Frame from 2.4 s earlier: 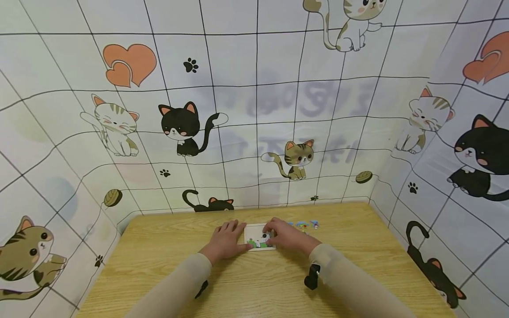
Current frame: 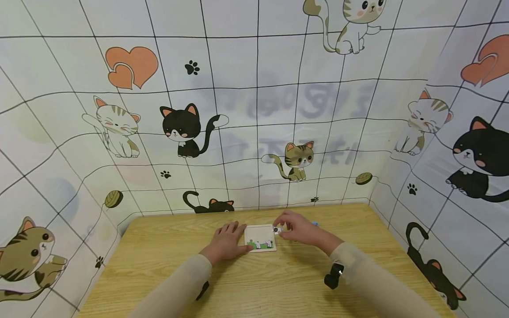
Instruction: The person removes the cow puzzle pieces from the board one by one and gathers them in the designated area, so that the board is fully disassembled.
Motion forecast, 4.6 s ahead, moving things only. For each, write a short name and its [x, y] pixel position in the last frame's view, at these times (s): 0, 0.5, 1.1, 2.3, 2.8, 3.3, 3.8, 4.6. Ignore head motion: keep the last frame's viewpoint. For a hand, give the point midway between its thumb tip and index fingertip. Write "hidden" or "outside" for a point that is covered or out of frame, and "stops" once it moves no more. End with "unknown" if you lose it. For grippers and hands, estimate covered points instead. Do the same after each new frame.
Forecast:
white puzzle piece with black cow spot: [277, 230] [286, 229] [298, 226] [315, 230] [317, 234] stops
right hand: [279, 231] [288, 230] [301, 226] [318, 231] [320, 234] stops

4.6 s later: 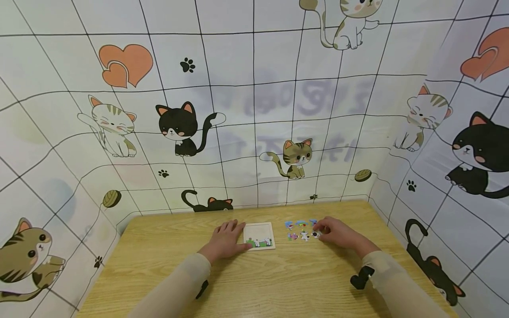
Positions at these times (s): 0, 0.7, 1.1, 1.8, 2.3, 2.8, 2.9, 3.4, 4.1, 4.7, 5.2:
right hand: [319, 235] [296, 232] [277, 235] [257, 239] stops

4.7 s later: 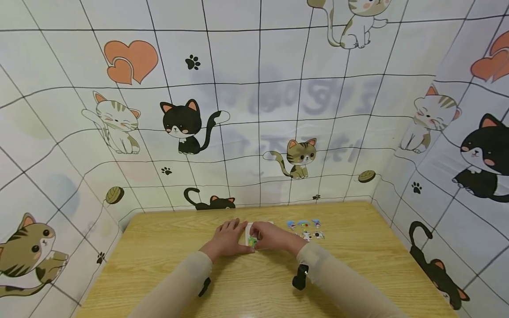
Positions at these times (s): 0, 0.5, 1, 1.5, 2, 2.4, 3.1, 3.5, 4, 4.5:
green grass corner puzzle piece: [252, 241] [254, 240] [260, 233] [272, 231] [284, 231] [291, 231] [297, 235] [296, 239] [297, 246] [298, 249]
right hand: [255, 243] [256, 241] [263, 234] [275, 231] [287, 231] [295, 232] [301, 235] [301, 240] [301, 245] [301, 248]

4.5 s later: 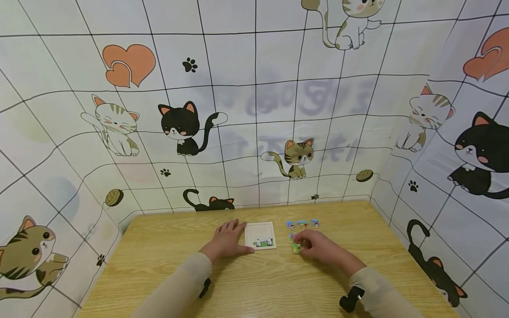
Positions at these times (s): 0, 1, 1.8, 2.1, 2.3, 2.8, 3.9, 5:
right hand: [300, 247] [300, 247] [276, 240] [266, 241] [262, 242] stops

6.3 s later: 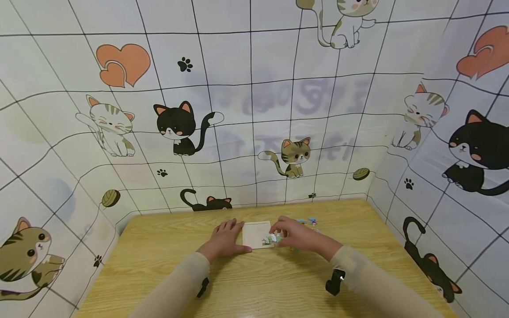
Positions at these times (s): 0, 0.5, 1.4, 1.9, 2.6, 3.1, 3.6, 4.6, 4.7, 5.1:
puzzle piece with cow front legs and grass: [275, 238] [285, 237] [303, 236] [306, 238] [307, 243] [306, 246] [306, 246] hidden hidden hidden
right hand: [275, 240] [285, 239] [304, 240] [306, 240] [307, 247] [307, 249] [307, 249] [283, 239] [279, 239] [268, 240]

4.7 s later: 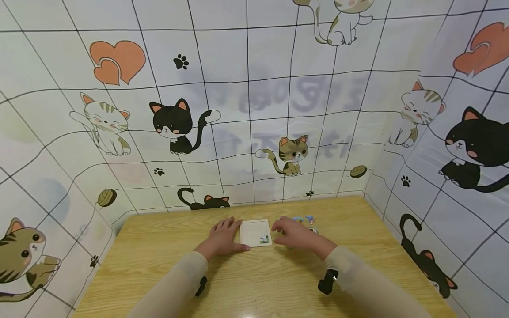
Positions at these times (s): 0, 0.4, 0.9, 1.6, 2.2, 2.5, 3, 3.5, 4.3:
corner puzzle piece with cow hind legs: [264, 239] [264, 239] [264, 239] [264, 239] [263, 238] [263, 238] [260, 232] [264, 229] [282, 229]
right hand: [277, 237] [266, 238] [264, 243] [265, 243] [265, 242] [264, 243] [260, 234] [262, 232] [280, 232]

